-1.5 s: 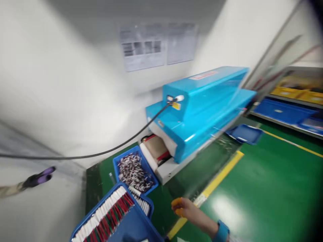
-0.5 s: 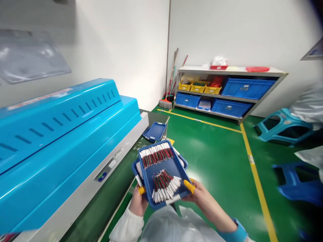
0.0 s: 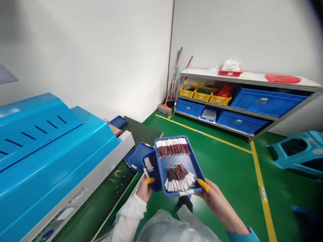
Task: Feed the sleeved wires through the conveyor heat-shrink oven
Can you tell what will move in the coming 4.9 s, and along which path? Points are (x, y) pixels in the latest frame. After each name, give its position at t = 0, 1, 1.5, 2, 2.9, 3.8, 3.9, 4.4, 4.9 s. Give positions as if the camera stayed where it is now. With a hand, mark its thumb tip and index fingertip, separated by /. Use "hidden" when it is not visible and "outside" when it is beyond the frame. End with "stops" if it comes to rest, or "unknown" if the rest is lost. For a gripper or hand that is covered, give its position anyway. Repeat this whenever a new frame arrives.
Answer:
blue tray full of sleeved wires: (177, 166) (173, 102) (156, 99) (147, 102) (133, 106) (131, 114) (130, 115) (128, 116) (127, 116)
blue tray with fewer sleeved wires: (153, 171) (145, 127) (142, 134) (143, 132) (145, 129) stops
empty dark blue tray: (118, 122) (118, 122) (118, 122) (118, 122) (121, 113) (123, 105) stops
bunch of white-sleeved wires: hidden hidden hidden hidden hidden (124, 118) (123, 119) (111, 128) (111, 126)
left hand: (155, 178)/(152, 168) (150, 130)/(146, 129) (146, 135)/(143, 136) unknown
right hand: (199, 180)/(193, 179) (182, 101)/(181, 104) (162, 96)/(162, 99) (152, 97)/(152, 99) (128, 102)/(127, 104) (122, 117)/(123, 118) (120, 118)/(121, 119) (111, 127)/(110, 128) (120, 122)/(121, 124)

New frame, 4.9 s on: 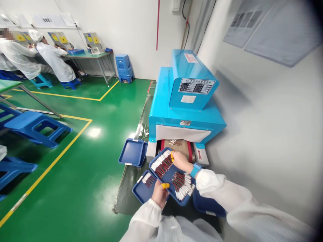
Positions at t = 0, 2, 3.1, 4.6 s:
bunch of white-sleeved wires: (169, 156) (174, 145) (174, 143) hidden
right hand: (175, 159)/(172, 158) (176, 152)/(172, 151) (178, 147)/(178, 146) (181, 152)/(178, 152)

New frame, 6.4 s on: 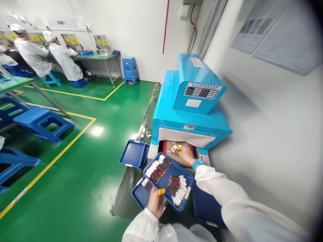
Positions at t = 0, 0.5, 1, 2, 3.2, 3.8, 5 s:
blue tray full of sleeved wires: (169, 181) (171, 181) (172, 183) (176, 181) (172, 181) stops
bunch of white-sleeved wires: hidden hidden hidden (170, 160) (177, 151) stops
left hand: (166, 191)/(160, 177) (169, 191)/(165, 181) (168, 194)/(163, 179) (174, 192)/(169, 177) (171, 190)/(166, 181) (170, 190)/(164, 177) (171, 190)/(164, 178)
right hand: (178, 152)/(177, 151) (185, 150)/(184, 149) unknown

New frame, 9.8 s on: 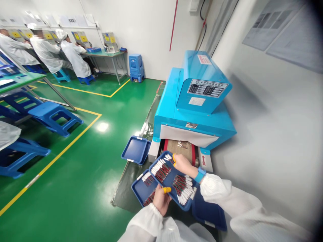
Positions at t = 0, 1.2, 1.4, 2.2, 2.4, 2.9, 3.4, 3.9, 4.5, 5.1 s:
bunch of white-sleeved wires: (170, 159) (178, 148) (178, 147) (177, 146) (177, 145) (177, 144) (178, 144) (178, 144) hidden hidden
bunch of white-sleeved wires: hidden hidden hidden hidden hidden hidden hidden (166, 161) (177, 148) (179, 147)
right hand: (177, 163)/(175, 161) (182, 152)/(180, 152) (182, 151)/(181, 151) (182, 149)/(180, 146) (182, 149)/(180, 147) (182, 148)/(179, 146) (171, 164)/(170, 161) (174, 165)/(171, 164) (185, 153)/(182, 152) (187, 150)/(186, 149)

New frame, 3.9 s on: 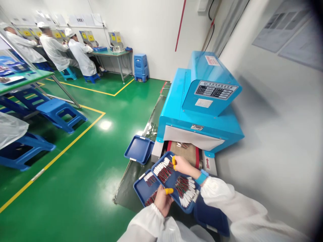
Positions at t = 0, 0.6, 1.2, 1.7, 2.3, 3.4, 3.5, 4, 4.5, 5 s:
bunch of white-sleeved wires: (169, 162) (181, 149) (182, 148) (183, 149) (182, 148) (181, 148) (181, 147) (182, 145) (182, 144) (182, 143)
right hand: (177, 167)/(174, 165) (188, 155)/(186, 154) (191, 152)/(189, 150) (195, 151)/(193, 149) (191, 152)/(190, 150) (188, 156)/(186, 153) (190, 153)/(188, 151) (190, 147)/(188, 145) (190, 143)/(189, 139) (191, 142)/(190, 138)

